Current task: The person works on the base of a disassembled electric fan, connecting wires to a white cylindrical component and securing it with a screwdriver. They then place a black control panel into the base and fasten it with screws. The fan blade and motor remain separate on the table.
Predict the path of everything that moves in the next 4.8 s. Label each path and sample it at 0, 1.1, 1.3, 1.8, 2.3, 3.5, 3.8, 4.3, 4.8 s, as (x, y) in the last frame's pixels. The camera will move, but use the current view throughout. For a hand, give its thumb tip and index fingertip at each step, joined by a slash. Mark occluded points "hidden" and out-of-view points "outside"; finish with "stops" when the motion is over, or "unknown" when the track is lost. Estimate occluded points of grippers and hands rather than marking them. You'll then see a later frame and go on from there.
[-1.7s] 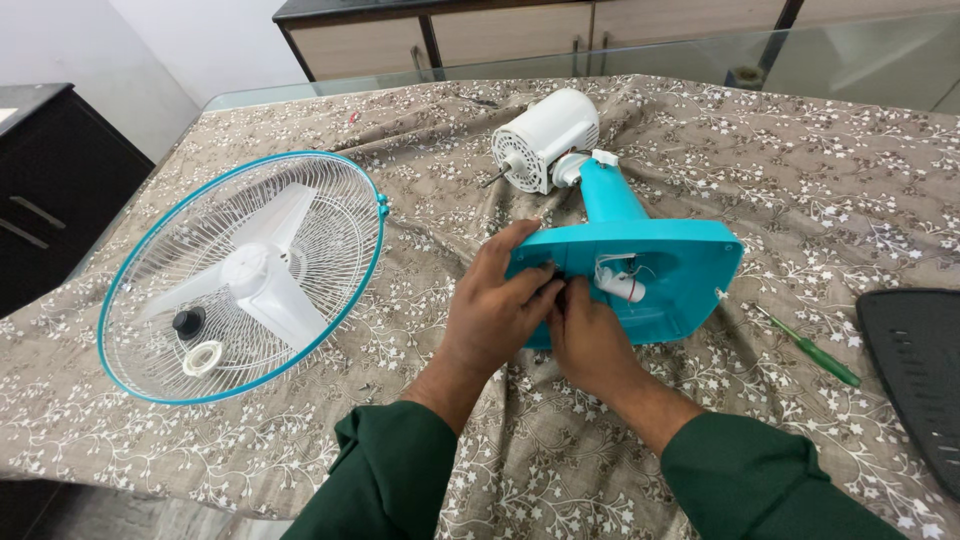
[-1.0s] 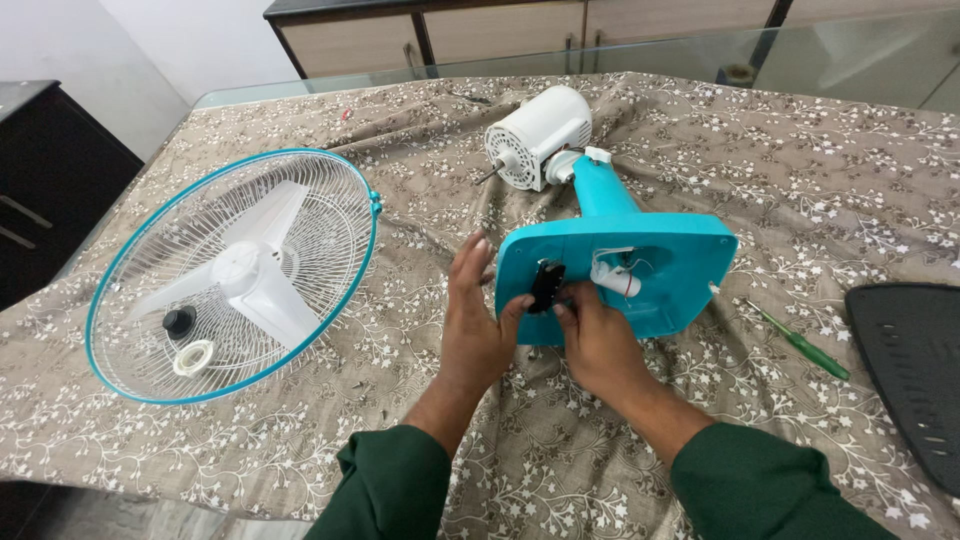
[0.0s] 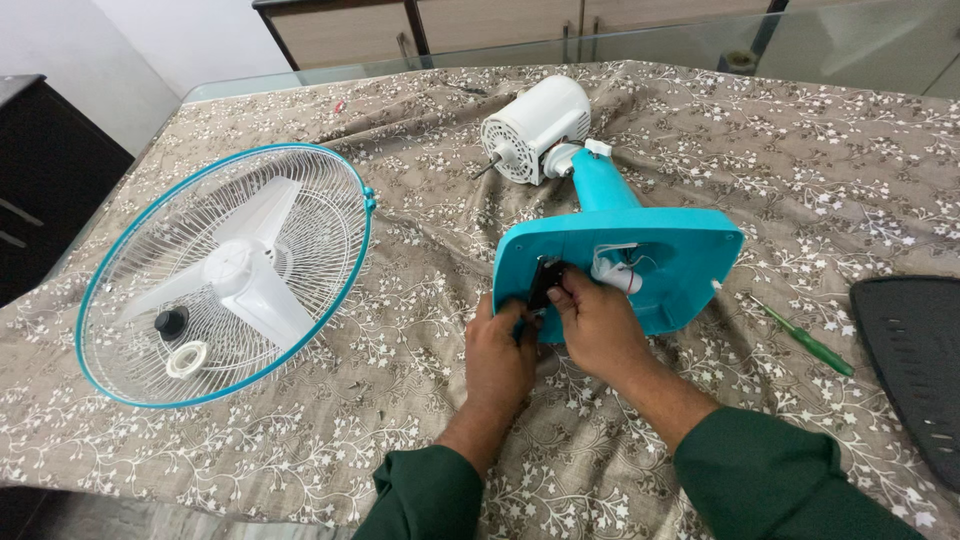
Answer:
left hand: (529, 326)/(530, 318) (531, 330)/(535, 309) (536, 337)/(534, 309) (539, 323)/(534, 311) (545, 324)/(537, 313) (526, 357)/(513, 357) (541, 397)/(536, 391) (527, 403)/(545, 399) (518, 394)/(531, 387)
right hand: (551, 289)/(554, 287) (554, 287)/(558, 290) (555, 289)/(561, 289) (557, 291)/(562, 288) (560, 290)/(565, 286) (605, 396)/(574, 364) (608, 393)/(590, 378) (620, 390)/(606, 394) (599, 391)/(588, 386)

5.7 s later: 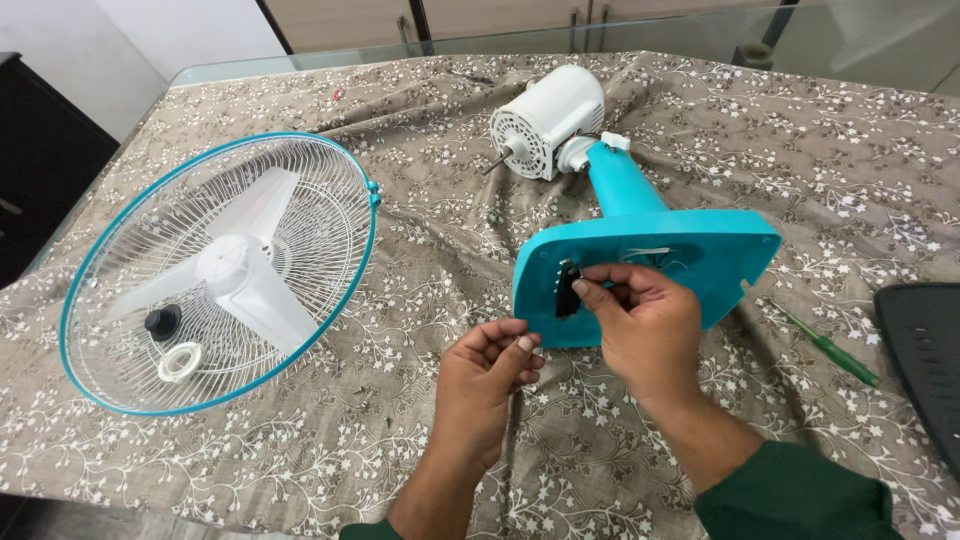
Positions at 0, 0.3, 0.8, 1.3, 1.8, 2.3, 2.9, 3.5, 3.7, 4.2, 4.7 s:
left hand: (527, 341)/(525, 328) (524, 339)/(525, 329) (525, 335)/(525, 325) (519, 335)/(525, 326) (483, 311)/(494, 300) (485, 335)/(490, 321) (547, 277)/(514, 217) (575, 276)/(554, 224) (577, 273)/(555, 224) (574, 270)/(561, 227) (575, 268)/(553, 224)
right hand: (579, 284)/(586, 276) (577, 280)/(583, 273) (573, 279)/(581, 278) (573, 274)/(589, 267) (574, 274)/(590, 269) (573, 274)/(587, 271) (576, 275)/(590, 270) (583, 274)/(590, 269) (585, 278)/(589, 268) (649, 324)/(657, 306) (831, 355)/(831, 321)

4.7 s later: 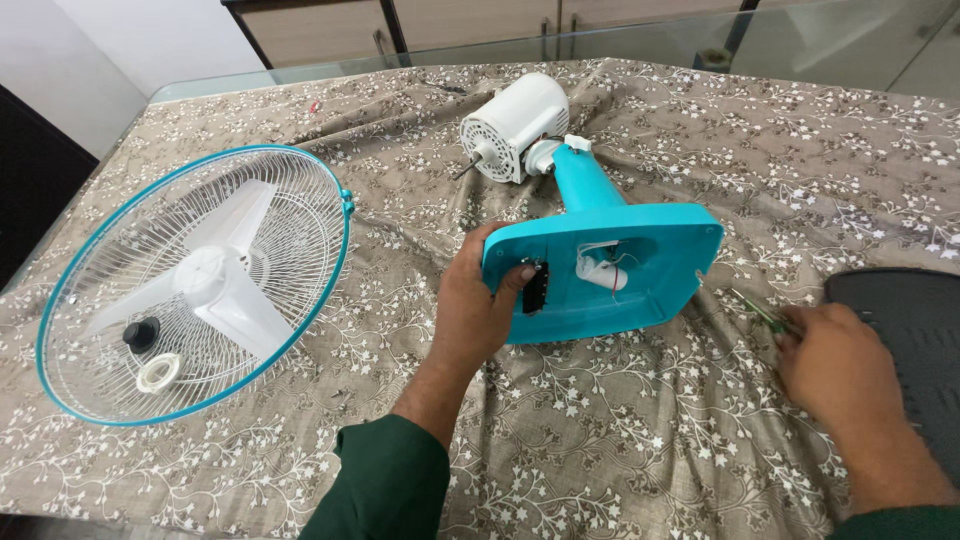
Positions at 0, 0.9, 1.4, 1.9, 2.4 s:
green-handled screwdriver: (778, 321) (673, 331) (580, 323) stops
right hand: (787, 342)/(787, 310) (666, 353)/(690, 330) (573, 335)/(579, 310) stops

